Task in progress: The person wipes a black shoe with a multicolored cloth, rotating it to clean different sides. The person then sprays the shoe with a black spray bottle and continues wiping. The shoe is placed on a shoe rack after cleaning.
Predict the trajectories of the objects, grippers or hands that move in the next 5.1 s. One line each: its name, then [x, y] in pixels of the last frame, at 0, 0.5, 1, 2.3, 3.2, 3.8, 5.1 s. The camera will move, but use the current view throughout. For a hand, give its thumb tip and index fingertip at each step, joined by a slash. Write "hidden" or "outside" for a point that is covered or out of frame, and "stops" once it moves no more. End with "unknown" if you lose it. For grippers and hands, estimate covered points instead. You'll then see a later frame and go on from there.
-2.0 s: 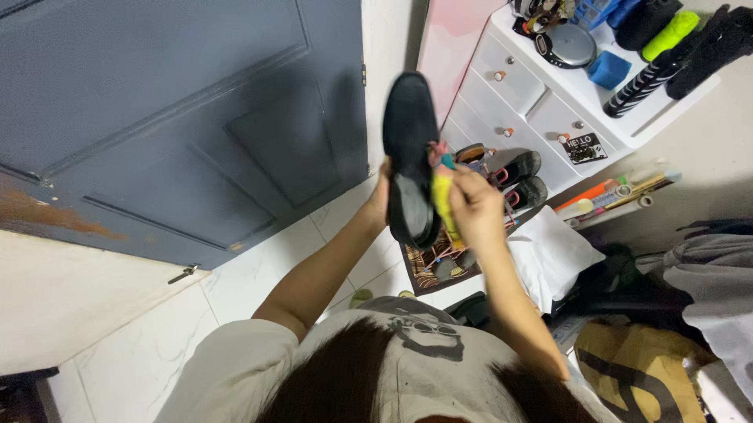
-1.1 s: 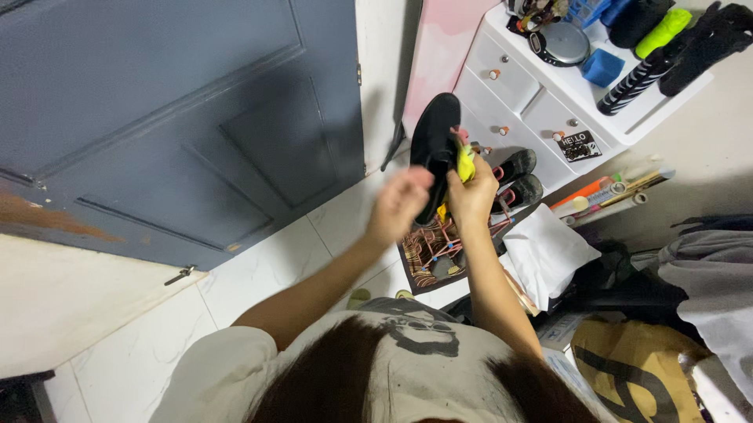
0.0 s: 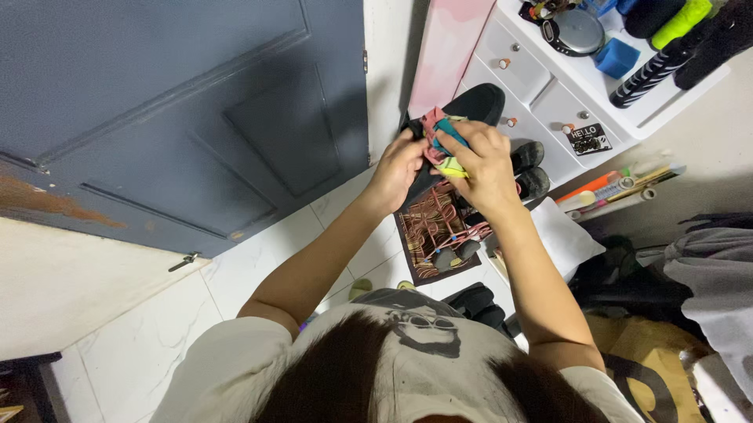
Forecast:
black leather strap shoe: [461, 115] [447, 144] [444, 163] [428, 121] [419, 119] [419, 120] [432, 122]
multicolored cloth: [442, 143] [487, 127] [422, 82] [463, 175] [407, 164] [408, 164] [433, 165]
left hand: [425, 143]/[434, 129] [443, 174]/[441, 129] [425, 141]/[445, 139] [362, 127]/[421, 120] [367, 126]/[415, 137] [367, 127]/[426, 130] [362, 124]/[428, 135]
right hand: [435, 172]/[440, 133] [470, 123]/[475, 108] [410, 95]/[417, 83] [445, 175]/[477, 152] [415, 197]/[404, 164] [418, 196]/[405, 166] [425, 206]/[425, 163]

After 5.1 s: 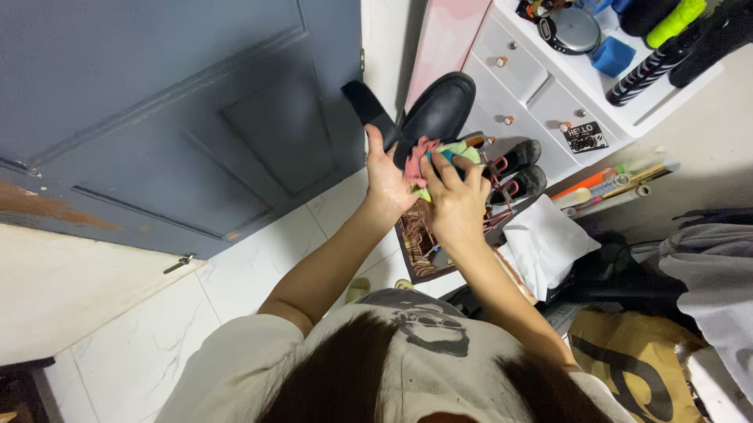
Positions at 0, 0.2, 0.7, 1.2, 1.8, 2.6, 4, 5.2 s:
black leather strap shoe: [432, 121] [431, 130] [430, 129] [449, 117] [433, 173] [442, 181] [442, 154] [428, 120]
multicolored cloth: [433, 163] [440, 177] [438, 166] [430, 146] [459, 141] [482, 160] [485, 145] [429, 195]
left hand: [362, 123]/[427, 134] [369, 131]/[425, 136] [372, 125]/[429, 137] [380, 129]/[435, 126] [398, 133]/[452, 137] [423, 163]/[433, 169] [400, 137]/[451, 125] [372, 127]/[406, 109]
right hand: [425, 205]/[426, 162] [455, 205]/[440, 181] [440, 200]/[428, 165] [430, 181]/[421, 151] [469, 171]/[451, 151] [484, 169]/[474, 156] [482, 181]/[476, 142] [429, 217]/[422, 188]

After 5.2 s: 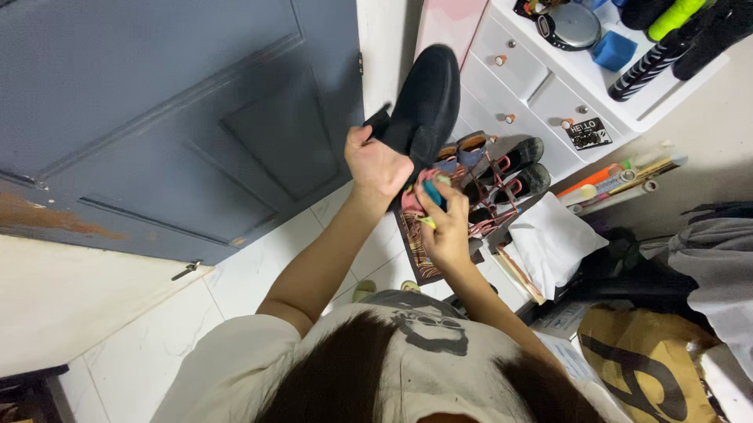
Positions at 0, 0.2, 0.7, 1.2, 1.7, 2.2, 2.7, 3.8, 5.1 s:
black leather strap shoe: [421, 120] [426, 126] [420, 111] [424, 114] [424, 123] [427, 118] [452, 97] [424, 135] [403, 113]
multicolored cloth: [426, 195] [460, 173] [458, 190] [450, 176] [478, 147] [465, 159] [433, 133] [471, 73] [424, 183]
left hand: [365, 129]/[399, 109] [367, 129]/[413, 107] [380, 118]/[417, 98] [388, 123]/[424, 115] [427, 152]/[436, 128] [419, 137]/[434, 124] [385, 130]/[430, 114] [423, 165]/[437, 134] [373, 123]/[390, 106]
right hand: [427, 218]/[418, 188] [460, 190]/[456, 165] [456, 186]/[460, 168] [429, 166]/[441, 147] [459, 137]/[463, 128] [448, 150]/[463, 145] [420, 175]/[414, 144] [463, 106]/[466, 75] [418, 191]/[421, 167]

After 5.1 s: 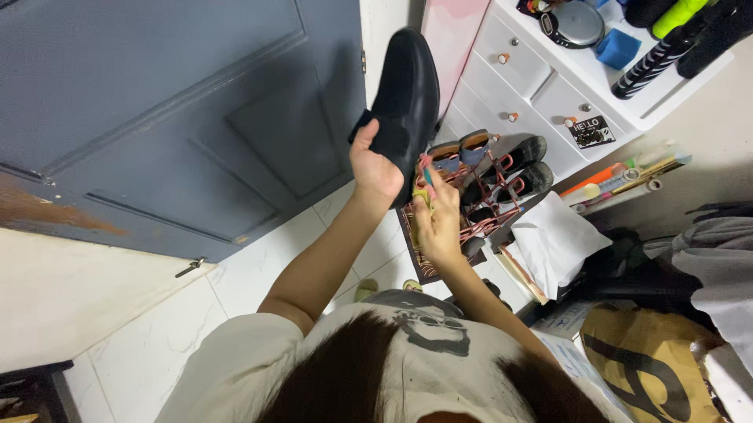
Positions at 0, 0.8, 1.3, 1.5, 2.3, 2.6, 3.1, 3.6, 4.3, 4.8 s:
black leather strap shoe: [404, 112] [419, 121] [397, 102] [399, 99] [375, 128] [380, 130] [392, 142] [396, 133] [399, 138] [413, 137]
multicolored cloth: [425, 182] [448, 110] [427, 206] [417, 209] [491, 130] [462, 128] [464, 129] [479, 156] [509, 136] [486, 156]
left hand: [374, 122]/[391, 105] [390, 122]/[410, 106] [363, 107]/[382, 92] [363, 104]/[383, 88] [416, 146]/[421, 139] [431, 155]/[441, 147] [442, 159]/[445, 148] [435, 148]/[443, 157] [423, 148]/[442, 140] [418, 144]/[443, 153]
right hand: [419, 190]/[422, 166] [442, 144]/[442, 110] [426, 207]/[433, 179] [455, 185]/[433, 180] [499, 116]/[509, 88] [444, 156]/[444, 127] [459, 145]/[465, 119] [500, 140]/[497, 114] [541, 133]/[538, 105] [495, 159]/[500, 128]

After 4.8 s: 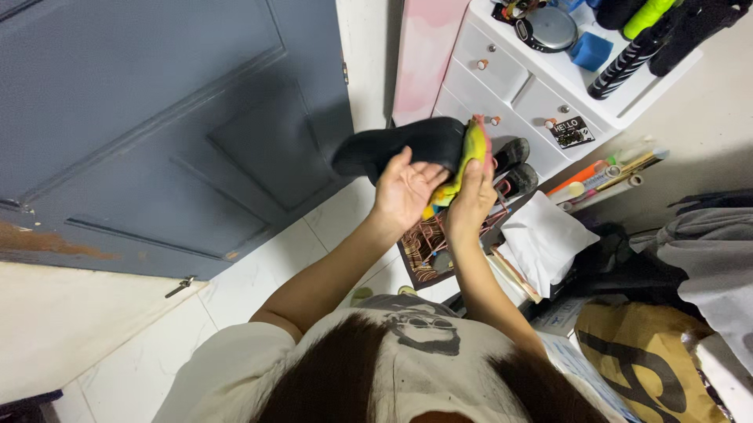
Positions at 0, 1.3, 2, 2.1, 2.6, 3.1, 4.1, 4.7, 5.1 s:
black leather strap shoe: [398, 143] [399, 143] [425, 145] [429, 144] [418, 193] [440, 175] [426, 114] [427, 111] [448, 120]
multicolored cloth: [467, 159] [446, 144] [457, 137] [457, 152] [471, 179] [451, 231] [424, 218] [442, 215] [473, 206]
left hand: [403, 150]/[427, 158] [420, 141]/[429, 144] [448, 169]/[453, 165] [437, 192]/[442, 179] [431, 213]/[419, 182] [425, 193]/[428, 133] [403, 144]/[412, 130] [399, 137]/[412, 131] [417, 144]/[421, 124]
right hand: [476, 161]/[480, 131] [454, 139]/[454, 123] [456, 128]/[467, 125] [466, 124]/[473, 110] [476, 146]/[473, 146] [449, 167]/[441, 161] [412, 194]/[410, 188] [433, 187]/[418, 171] [427, 202]/[421, 190]

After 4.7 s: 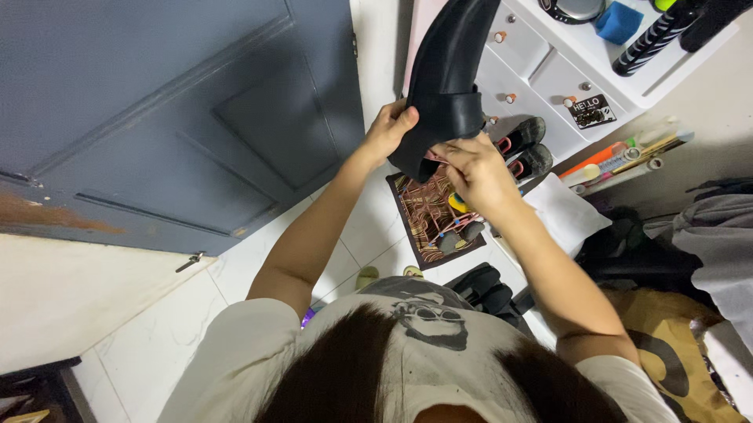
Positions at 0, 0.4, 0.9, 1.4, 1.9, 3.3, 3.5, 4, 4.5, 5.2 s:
black leather strap shoe: [445, 88] [467, 97] [442, 91] [440, 91] [446, 100] [421, 110] [415, 119] [420, 109] [419, 88] [434, 92]
multicolored cloth: [456, 200] [489, 191] [460, 197] [433, 200] [471, 197] [448, 184] [476, 174] [456, 152] [443, 153] [430, 143]
left hand: [413, 115]/[427, 109] [433, 124]/[437, 102] [414, 121]/[419, 106] [414, 116]/[416, 116] [427, 123]/[420, 111] [394, 107]/[434, 117] [382, 112]/[435, 112] [388, 102]/[461, 114] [403, 111]/[440, 119] [445, 169]/[424, 122]
right hand: [448, 171]/[433, 152] [440, 186]/[434, 172] [454, 166]/[448, 162] [431, 188]/[427, 173] [480, 167]/[475, 148] [438, 198]/[436, 181] [471, 186]/[476, 165] [448, 166]/[449, 151] [442, 177]/[439, 159] [441, 167]/[436, 153]

